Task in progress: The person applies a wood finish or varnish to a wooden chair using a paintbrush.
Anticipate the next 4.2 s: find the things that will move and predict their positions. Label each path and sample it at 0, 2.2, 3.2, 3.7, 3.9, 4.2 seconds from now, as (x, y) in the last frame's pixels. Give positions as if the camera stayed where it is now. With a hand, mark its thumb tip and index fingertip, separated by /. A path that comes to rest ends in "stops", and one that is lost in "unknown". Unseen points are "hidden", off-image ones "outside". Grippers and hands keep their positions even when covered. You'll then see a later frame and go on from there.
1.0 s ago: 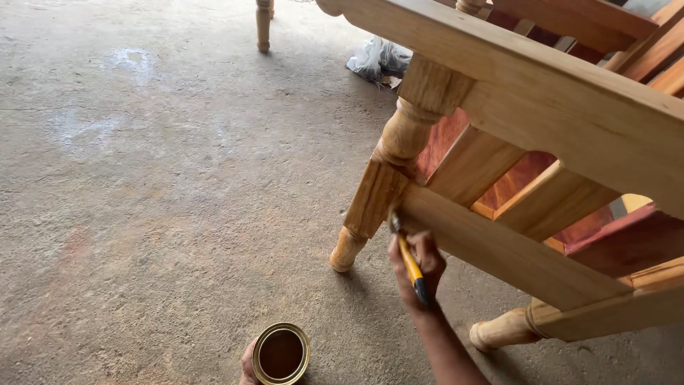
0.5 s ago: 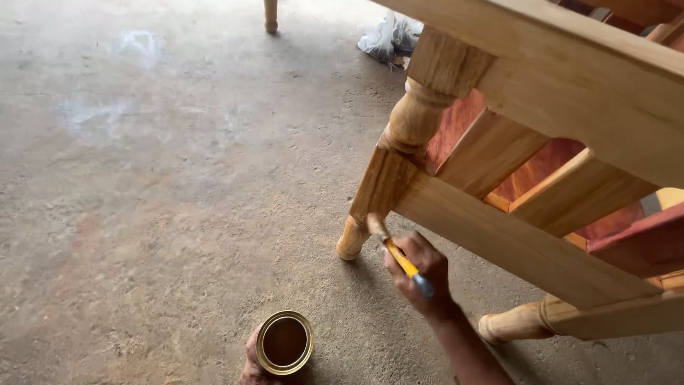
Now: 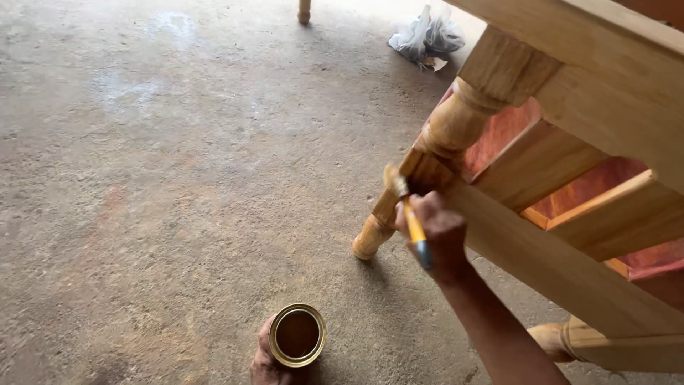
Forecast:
yellow-handled paintbrush: (413, 219) (413, 275) (341, 336) (343, 314) (358, 327) (369, 334)
open can of varnish: (297, 335) (316, 334) hidden hidden hidden (361, 353)
left hand: (298, 342)/(276, 313) (312, 366)/(284, 319) unknown
right hand: (405, 198)/(417, 202) (407, 255)/(405, 257) (342, 336)/(349, 334) (341, 325)/(350, 326) (350, 341)/(363, 337) (363, 339)/(373, 342)

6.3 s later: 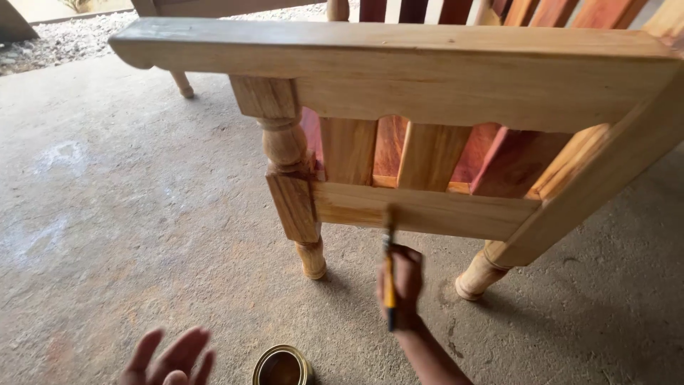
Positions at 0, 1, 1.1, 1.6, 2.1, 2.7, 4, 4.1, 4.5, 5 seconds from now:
yellow-handled paintbrush: (389, 273) (457, 275) (452, 279) (485, 288) (518, 281) (524, 284) (513, 268) (501, 262) (607, 172) (518, 251)
right hand: (373, 264)/(378, 255) (450, 261)/(461, 256) (444, 262)/(452, 259) (479, 272)/(493, 271) (507, 263)/(517, 266) (512, 263)/(520, 268) (506, 247)/(511, 248) (492, 241)/(498, 243) (574, 169)/(588, 166) (506, 240)/(512, 233)

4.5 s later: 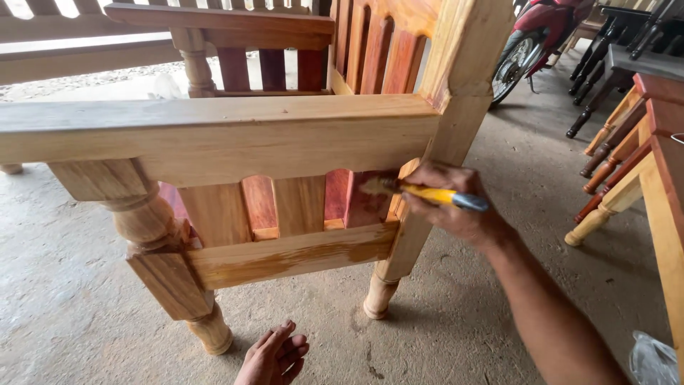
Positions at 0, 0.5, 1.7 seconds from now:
yellow-handled paintbrush: (423, 194) (389, 266) (378, 262)
right hand: (404, 195)/(412, 191) (378, 259)/(382, 252) (360, 251)/(366, 248)

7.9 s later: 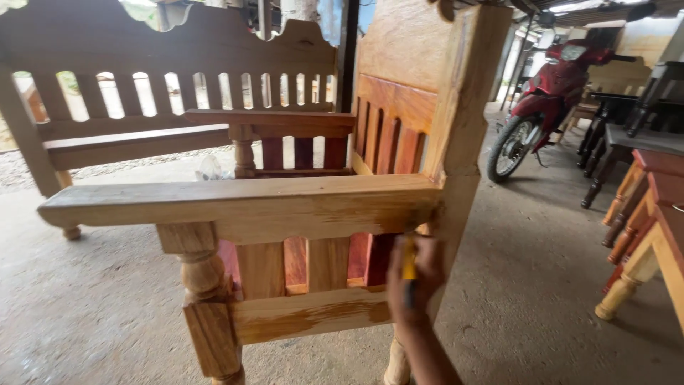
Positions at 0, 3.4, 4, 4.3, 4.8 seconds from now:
yellow-handled paintbrush: (408, 260) (425, 267) (428, 278) (449, 268) (475, 238)
right hand: (413, 237)/(420, 240) (411, 271)/(420, 263) (422, 274)/(426, 270) (429, 269)/(434, 261) (455, 226)/(468, 234)

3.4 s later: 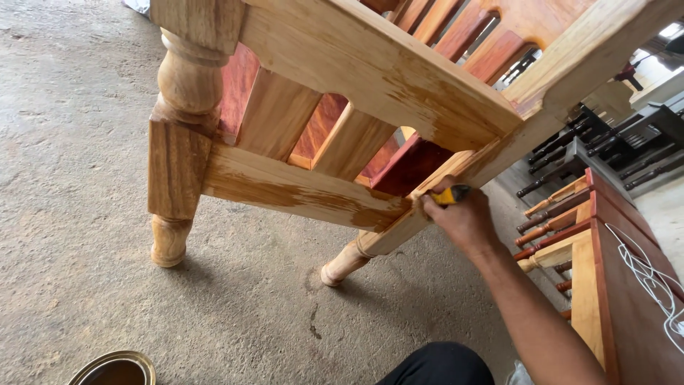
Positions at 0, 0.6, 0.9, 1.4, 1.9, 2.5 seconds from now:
yellow-handled paintbrush: (442, 197) (435, 208) (467, 208) (525, 190) (469, 260) (346, 269)
open can of varnish: hidden hidden hidden (243, 254) (356, 266) (344, 266)
right hand: (426, 195)/(440, 191) (432, 202)/(437, 200) (447, 200)/(453, 195) (510, 170)/(519, 183) (428, 251)/(433, 243) (336, 284)/(341, 260)

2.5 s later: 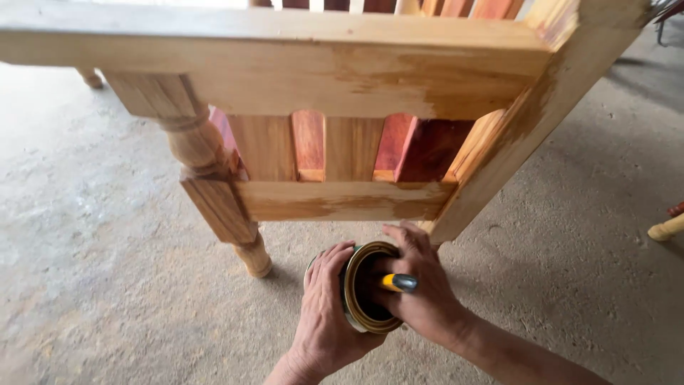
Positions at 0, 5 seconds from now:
yellow-handled paintbrush: (389, 281) (647, 116)
right hand: (382, 298)/(380, 274) (616, 86)/(631, 90)

